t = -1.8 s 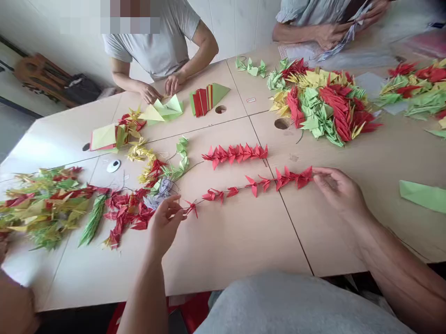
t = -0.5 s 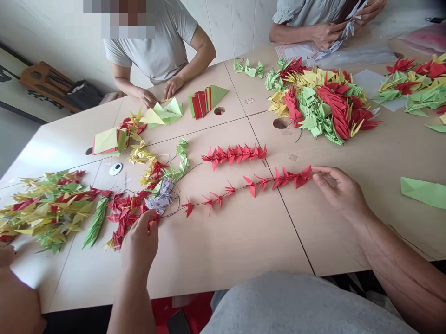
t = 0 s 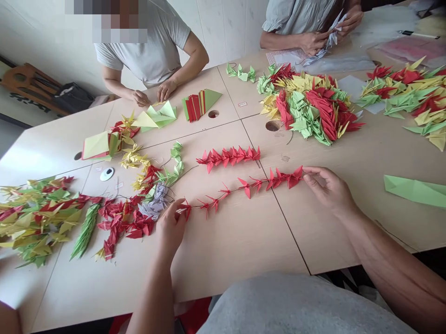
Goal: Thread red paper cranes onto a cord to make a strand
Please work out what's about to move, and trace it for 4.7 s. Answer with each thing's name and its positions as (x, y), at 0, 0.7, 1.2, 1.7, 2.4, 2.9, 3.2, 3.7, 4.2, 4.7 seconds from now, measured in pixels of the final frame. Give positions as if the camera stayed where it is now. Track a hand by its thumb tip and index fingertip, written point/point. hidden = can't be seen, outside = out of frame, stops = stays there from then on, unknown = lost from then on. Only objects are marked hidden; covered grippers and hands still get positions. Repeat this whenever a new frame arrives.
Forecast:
left hand: (183, 212)/(185, 202) (183, 202)/(180, 195) stops
right hand: (304, 175)/(302, 170) (300, 181)/(298, 173) (309, 176)/(306, 179) (315, 176)/(311, 178) (318, 174)/(315, 173) (311, 185)/(305, 180) (316, 180)/(313, 175) (317, 178)/(314, 182) (304, 180)/(300, 180) (313, 181)/(311, 182)

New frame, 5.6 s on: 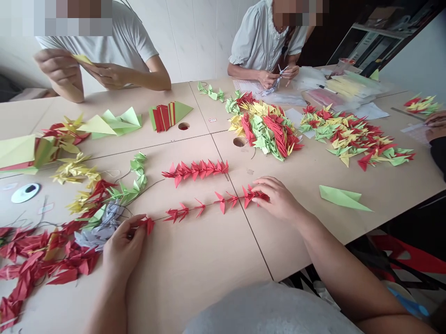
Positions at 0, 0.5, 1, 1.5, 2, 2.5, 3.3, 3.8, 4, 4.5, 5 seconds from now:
right hand: (254, 196)/(250, 194) (248, 203)/(245, 199) (235, 208)/(232, 201) (222, 215)/(216, 201) (202, 232)/(192, 215) (192, 219)/(192, 220) (181, 233)/(176, 226) (166, 249)/(160, 232) (170, 244)/(166, 228) (244, 207)/(236, 198) (268, 197)/(263, 189)

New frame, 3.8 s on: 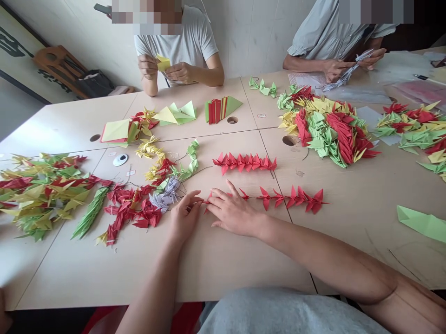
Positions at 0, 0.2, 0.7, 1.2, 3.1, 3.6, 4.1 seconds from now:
right hand: (211, 223)/(207, 208) (215, 220)/(212, 206) (296, 204)/(289, 192) (321, 201)/(315, 192) unknown

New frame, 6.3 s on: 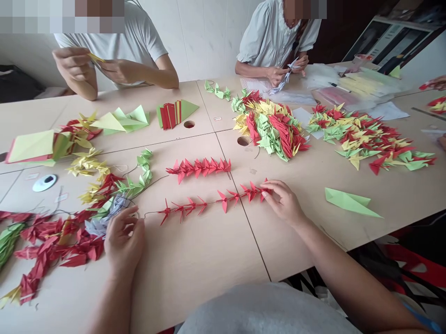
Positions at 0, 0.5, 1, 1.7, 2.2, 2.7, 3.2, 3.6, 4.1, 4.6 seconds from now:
strand of red paper cranes on a cord: (218, 200) (207, 205) (197, 211) stops
left hand: (143, 218)/(137, 207) (233, 214)/(233, 195) (209, 213)/(218, 205) (214, 212)/(219, 204) (227, 216)/(224, 219) (218, 215)/(223, 215) (221, 214)/(226, 213) (225, 214)/(226, 214) (228, 217)/(231, 216) (217, 218)/(225, 211)
right hand: (265, 192)/(261, 187) (246, 200)/(236, 192) (236, 208)/(231, 202) (241, 206)/(238, 209) (239, 208)/(237, 212) (239, 210)/(237, 213) (240, 209)/(238, 212) (237, 211)/(237, 215) (237, 211)/(233, 213) (236, 212)/(232, 215)

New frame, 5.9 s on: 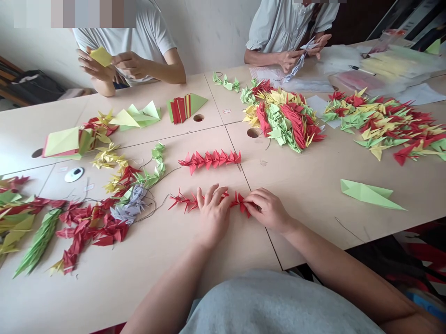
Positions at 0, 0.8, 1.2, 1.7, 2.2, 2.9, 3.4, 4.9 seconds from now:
left hand: (224, 204)/(234, 202) (232, 204)/(238, 205) (234, 204)/(237, 204) (236, 205)/(238, 207) (236, 205)/(239, 206) (230, 205)/(234, 197) (225, 203)/(229, 201) (232, 207)/(236, 206)
right hand: (247, 201)/(243, 205) (244, 203)/(242, 208) (244, 203)/(243, 209) (242, 205)/(240, 208) stops

